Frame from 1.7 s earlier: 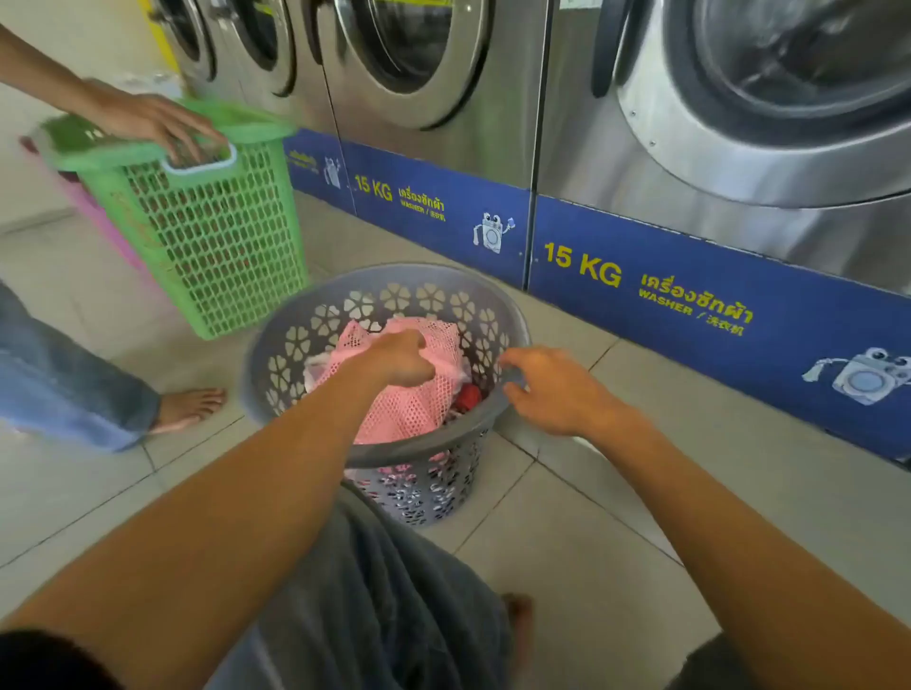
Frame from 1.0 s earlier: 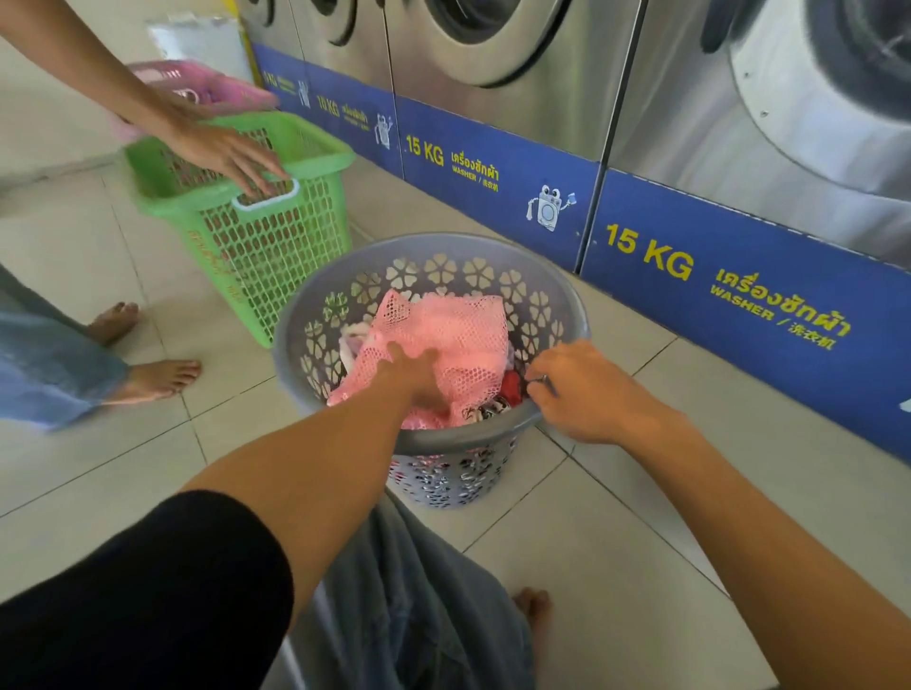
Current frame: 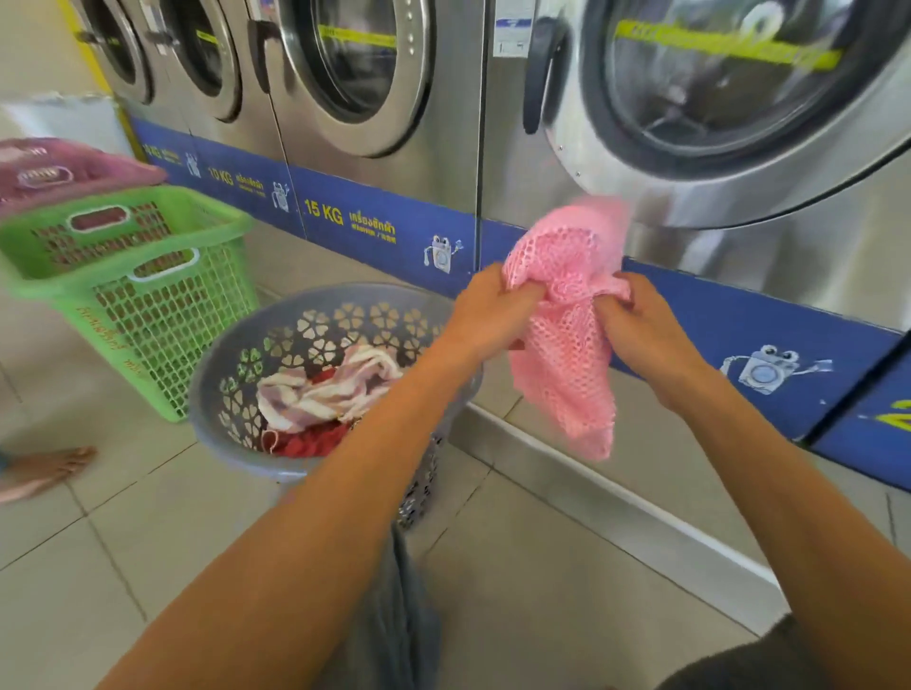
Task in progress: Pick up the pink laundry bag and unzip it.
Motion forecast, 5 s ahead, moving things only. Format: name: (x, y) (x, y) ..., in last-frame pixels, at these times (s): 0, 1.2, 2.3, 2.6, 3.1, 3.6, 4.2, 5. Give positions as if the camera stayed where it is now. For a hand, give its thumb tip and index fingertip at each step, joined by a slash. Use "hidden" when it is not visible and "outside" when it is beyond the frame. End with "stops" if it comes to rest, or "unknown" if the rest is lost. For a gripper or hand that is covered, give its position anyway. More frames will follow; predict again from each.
pink mesh laundry bag: (567, 327) (559, 469) (570, 457) (569, 456) (545, 465) (551, 466) (557, 434) (548, 454)
left hand: (546, 288)/(547, 286) (559, 383)/(535, 382) (528, 370)/(523, 351) (533, 371)/(539, 345) (553, 380)/(560, 350) (569, 373)/(569, 352) (492, 310)/(506, 300) (545, 336)/(553, 339)
right hand: (594, 291)/(590, 282) (609, 430)/(611, 406) (615, 381)/(630, 377) (611, 397)/(629, 390) (558, 365)/(562, 349) (575, 370)/(571, 369) (667, 384)/(654, 396) (606, 391)/(611, 377)

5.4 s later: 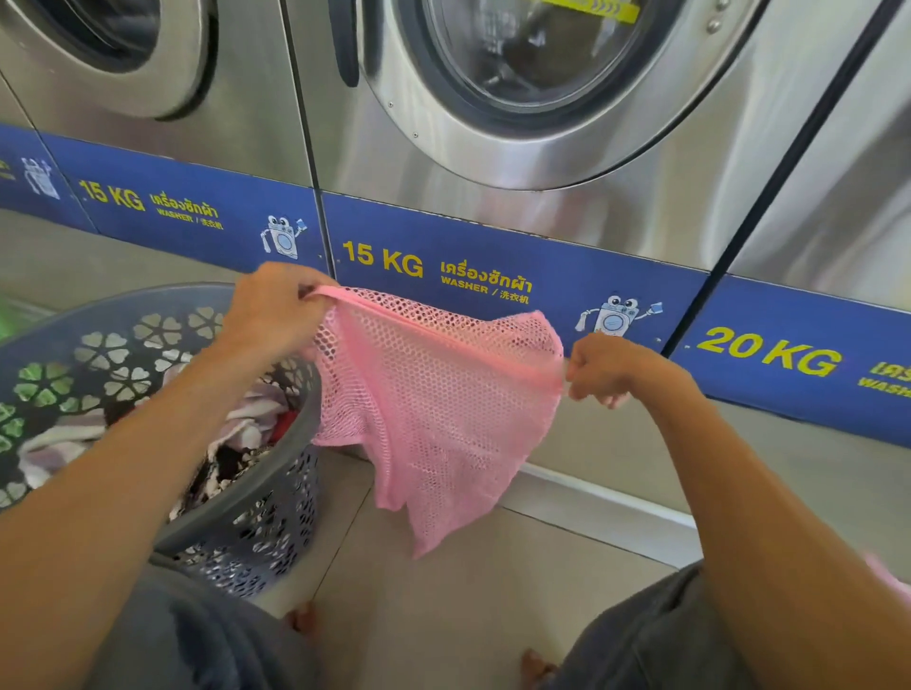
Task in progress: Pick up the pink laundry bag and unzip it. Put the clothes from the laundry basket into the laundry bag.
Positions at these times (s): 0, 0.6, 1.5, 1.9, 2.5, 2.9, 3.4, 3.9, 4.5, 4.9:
pink mesh laundry bag: (434, 405) (436, 455) (431, 468) (442, 466) (450, 458) (429, 456) (451, 441) (462, 452) (399, 435) (394, 440)
white and mauve striped cloth: (93, 434) (93, 434) (93, 434) (93, 434) (93, 434) (93, 434) (93, 434) (93, 434) (93, 434) (136, 397)
left hand: (321, 293)/(345, 291) (435, 334)/(445, 306) (416, 356)/(393, 323) (414, 302)/(397, 312) (425, 349)/(419, 370) (343, 304)/(353, 323) (393, 326)/(393, 325) (395, 330)/(396, 304) (224, 412)/(230, 417) (254, 447)/(237, 379)
right hand: (582, 392)/(582, 387) (458, 377)/(453, 366) (471, 324)/(484, 334) (459, 399)/(478, 374) (486, 318)/(467, 332) (462, 416)/(499, 416) (470, 333)/(459, 332) (444, 332)/(439, 340) (362, 303)/(384, 337) (356, 333)/(359, 333)

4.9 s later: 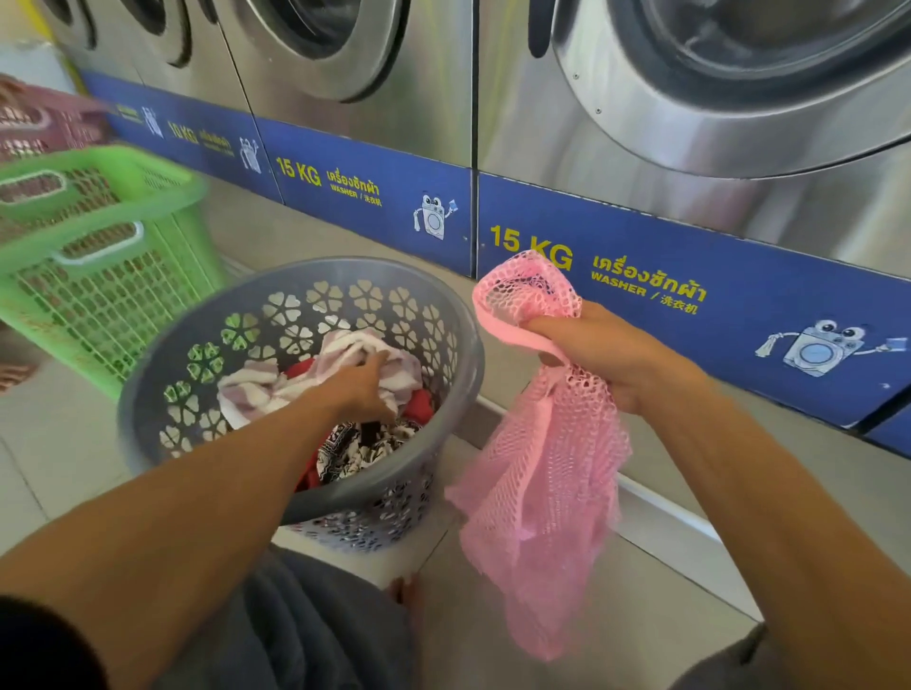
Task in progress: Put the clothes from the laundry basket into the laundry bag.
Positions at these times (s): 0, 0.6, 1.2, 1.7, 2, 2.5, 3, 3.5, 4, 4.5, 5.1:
pink mesh laundry bag: (544, 455) (565, 474) (580, 467) (607, 478) (617, 490) (645, 503) (637, 482) (611, 488) (632, 456) (597, 472) (550, 507)
white and mauve striped cloth: (327, 373) (344, 379) (326, 435) (400, 402) (443, 518) (450, 547) (530, 629) hidden (651, 497) (613, 539) (539, 586)
left hand: (393, 420)/(385, 352) (391, 320)/(385, 329) (387, 426)/(356, 422) (411, 324)/(413, 326) (453, 388)/(456, 382) (440, 362)/(445, 360) (493, 405)/(493, 390) (518, 333)/(522, 347) (577, 378)/(583, 395) (588, 413)/(565, 409) (411, 398)/(406, 400)
right hand: (518, 330)/(523, 331) (558, 328)/(533, 284) (574, 299)/(582, 333) (614, 324)/(587, 329) (568, 358)/(590, 340) (592, 357)/(632, 340) (661, 313)/(661, 310) (626, 273)/(602, 291) (572, 271)/(530, 275) (667, 251)/(636, 259) (566, 349)/(551, 347)

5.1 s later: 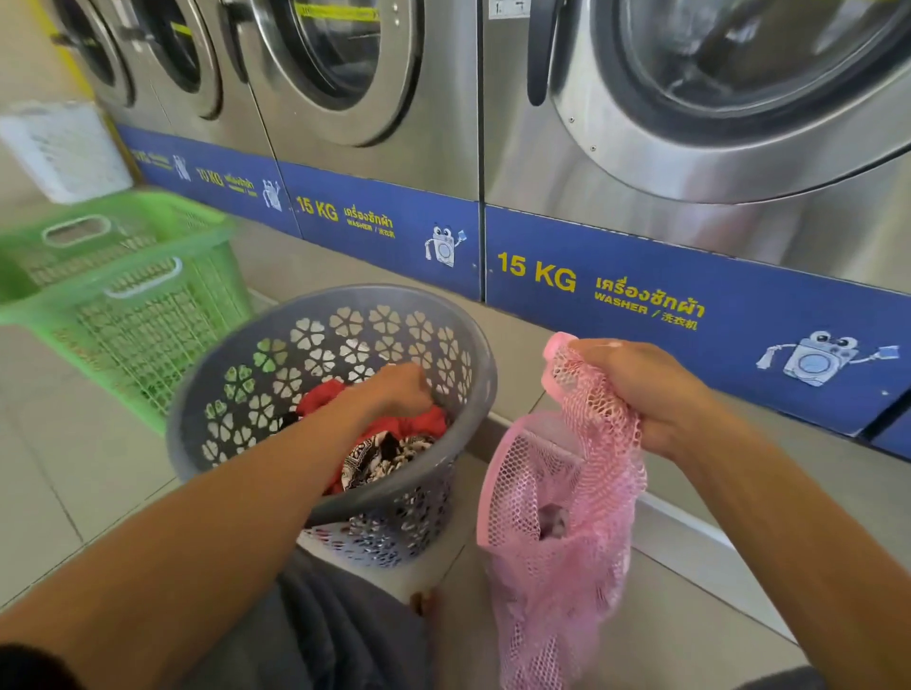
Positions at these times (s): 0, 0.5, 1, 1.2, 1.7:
pink mesh laundry bag: (562, 505) (545, 501) (542, 500) (546, 502) (554, 494)
white and mauve striped cloth: (552, 524) (533, 519) (528, 517) (531, 515) (536, 514)
black and white patterned garment: (382, 458) (383, 458) (413, 411) (407, 388) (371, 452)
left hand: (429, 411)/(425, 413) (379, 429)/(372, 427) (420, 343)/(420, 357) (391, 298)/(412, 308) (407, 460)/(365, 439)
right hand: (571, 359)/(557, 358) (549, 350)/(537, 338) (543, 345)/(530, 317) (549, 340)/(533, 316) (563, 330)/(543, 308)

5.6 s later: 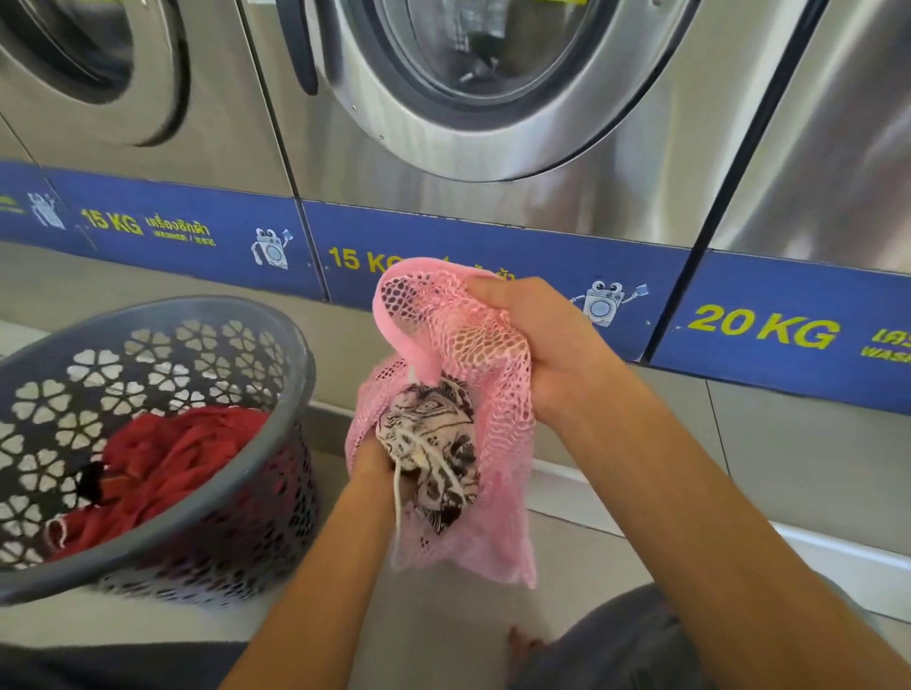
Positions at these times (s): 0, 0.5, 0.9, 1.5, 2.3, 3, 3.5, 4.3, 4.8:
pink mesh laundry bag: (477, 420) (450, 457) (442, 457) (396, 482) (412, 477) (396, 505) (396, 507) (385, 501) (384, 512)
black and white patterned garment: (431, 444) (407, 495) (415, 502) (382, 492) (366, 526) (374, 524) (373, 512) (350, 520) (347, 537)
left hand: (400, 419)/(422, 421) (408, 460)/(404, 459) (408, 451)/(415, 398) (393, 395)/(400, 343) (306, 343)/(295, 336) (312, 362)/(320, 350) (309, 339)/(311, 335) (325, 350)/(333, 347) (385, 401)/(417, 351)
right hand: (460, 294)/(433, 284) (527, 281)/(506, 260) (491, 299)/(479, 287) (376, 364)/(360, 372) (448, 398)/(431, 385) (418, 477)/(399, 391) (400, 398)/(430, 417) (390, 340)/(395, 360) (410, 328)/(400, 359)

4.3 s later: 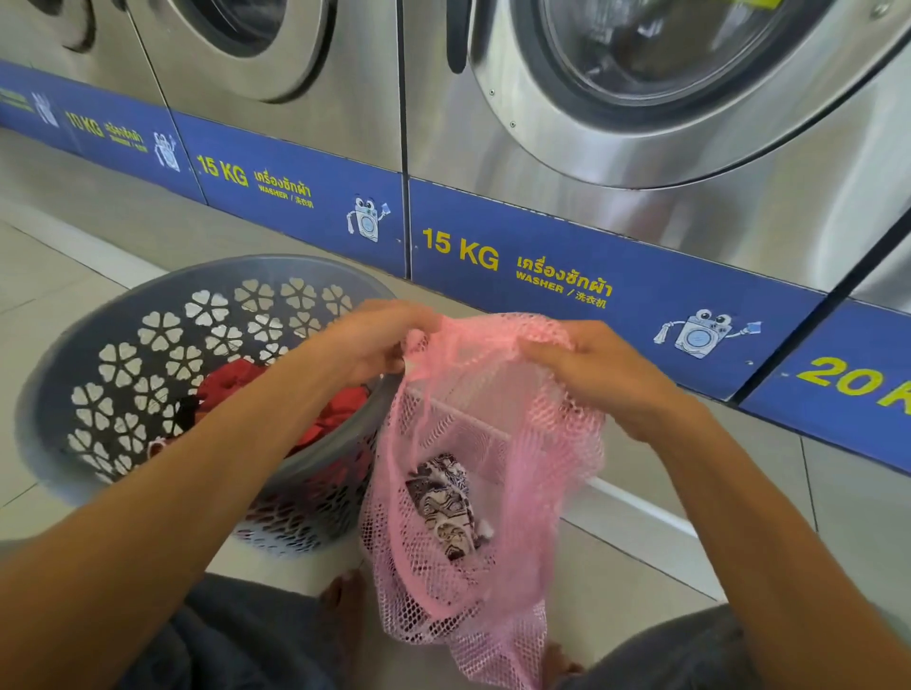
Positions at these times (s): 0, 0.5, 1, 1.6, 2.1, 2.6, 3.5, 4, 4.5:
pink mesh laundry bag: (481, 498) (483, 510) (477, 510) (466, 527) (461, 512) (444, 503) (521, 481) (508, 494) (506, 490)
black and white patterned garment: (444, 509) (444, 527) (437, 517) (429, 524) (424, 518) (416, 518) (481, 516) (458, 513) (455, 507)
red garment: (245, 396) (245, 396) (245, 396) (245, 396) (245, 396) (277, 414) (300, 432) (299, 386) (335, 416)
left hand: (439, 335)/(443, 332) (502, 399)/(533, 353) (488, 357)/(498, 384) (474, 358)/(475, 377) (342, 336)/(338, 343) (286, 446)/(270, 438) (383, 397)/(356, 417) (355, 368)/(341, 372) (391, 387)/(386, 368)
right hand: (518, 339)/(514, 359) (535, 330)/(520, 359) (563, 355)/(533, 300) (473, 388)/(489, 407) (477, 350)/(491, 393) (468, 339)/(464, 306) (564, 322)/(551, 321) (542, 330)/(524, 327) (546, 331)/(534, 337)

